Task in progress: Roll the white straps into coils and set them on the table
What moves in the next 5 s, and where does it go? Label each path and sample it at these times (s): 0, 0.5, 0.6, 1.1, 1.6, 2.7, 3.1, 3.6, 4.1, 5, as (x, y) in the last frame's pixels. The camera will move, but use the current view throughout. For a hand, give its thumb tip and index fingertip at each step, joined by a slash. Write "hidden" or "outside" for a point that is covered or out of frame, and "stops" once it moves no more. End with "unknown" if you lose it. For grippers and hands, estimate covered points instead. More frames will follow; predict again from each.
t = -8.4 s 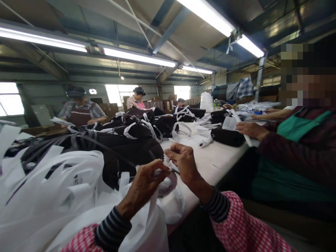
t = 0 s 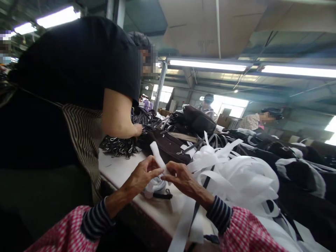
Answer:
coiled white-wrapped strap with metal clasp: (156, 185) (157, 186) (156, 189) (155, 190) (157, 192) (156, 193) (158, 194) (158, 192) (158, 188) (160, 190)
short white wrapping strip: (159, 158) (160, 166) (159, 164) (156, 168) (157, 167) (156, 168) (156, 168) (154, 170) (160, 168) (154, 181)
left hand: (164, 168)/(161, 165) (150, 194)/(152, 195) (149, 192)/(148, 194) (148, 185)/(151, 186) (149, 182)/(151, 185) (156, 193)/(155, 194) (152, 188)/(154, 191) (155, 193)/(159, 186) (158, 202)/(156, 197) (154, 192)/(158, 194)
right hand: (161, 176)/(170, 177) (169, 177)/(170, 177) (167, 174)/(169, 176) (163, 183)/(161, 181) (164, 182)/(162, 181) (163, 182)/(163, 181) (162, 181)/(162, 181) (162, 183)/(162, 182) (167, 174)/(172, 182) (164, 180)/(157, 183)

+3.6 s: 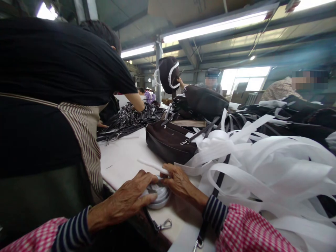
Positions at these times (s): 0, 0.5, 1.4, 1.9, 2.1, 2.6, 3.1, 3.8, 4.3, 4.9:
short white wrapping strip: (154, 167) (158, 166) (154, 181) (152, 180) (160, 176) (132, 207) (135, 204) (138, 206) (135, 209) (152, 205)
left hand: (156, 196)/(160, 187) (160, 206)/(158, 200) (154, 196)/(159, 196) (150, 184)/(155, 178) (153, 183)/(162, 179) (157, 184)/(163, 184) (157, 183)/(157, 186) (156, 183)/(155, 185) (160, 189)/(163, 188) (160, 185)/(159, 186)
right hand: (166, 181)/(165, 180) (168, 172)/(175, 181) (165, 179)/(159, 183) (161, 180)/(155, 180) (163, 182)/(161, 179) (162, 181)/(162, 181) (170, 190)/(159, 189) (165, 198)/(160, 204) (171, 202)/(157, 202) (175, 187)/(166, 191)

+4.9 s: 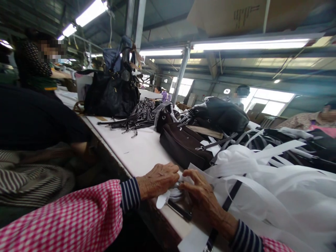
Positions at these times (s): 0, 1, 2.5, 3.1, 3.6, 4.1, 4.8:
short white wrapping strip: (163, 199) (163, 201) (172, 195) (167, 191) (170, 194) stops
left hand: (173, 183)/(171, 184) (174, 180)/(173, 182) (171, 178)/(173, 179) (173, 176)/(174, 180) (168, 191)/(169, 185) (169, 176)/(170, 179) (168, 184)/(173, 183)
right hand: (188, 189)/(179, 190) (190, 188)/(181, 183) (185, 187)/(177, 182) (182, 187)/(181, 188) (181, 189)/(183, 188) (182, 189)/(181, 190) (181, 189)/(180, 190)

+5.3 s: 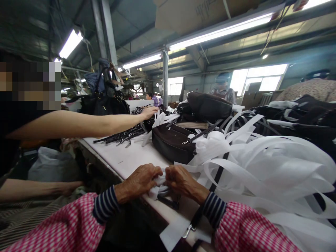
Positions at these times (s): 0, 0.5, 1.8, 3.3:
coiled white-wrapped strap with metal clasp: (162, 185) (162, 187) (167, 186) (172, 182)
right hand: (168, 184)/(169, 183) (169, 182)/(166, 182) (168, 182)/(165, 177) (171, 185)/(164, 174)

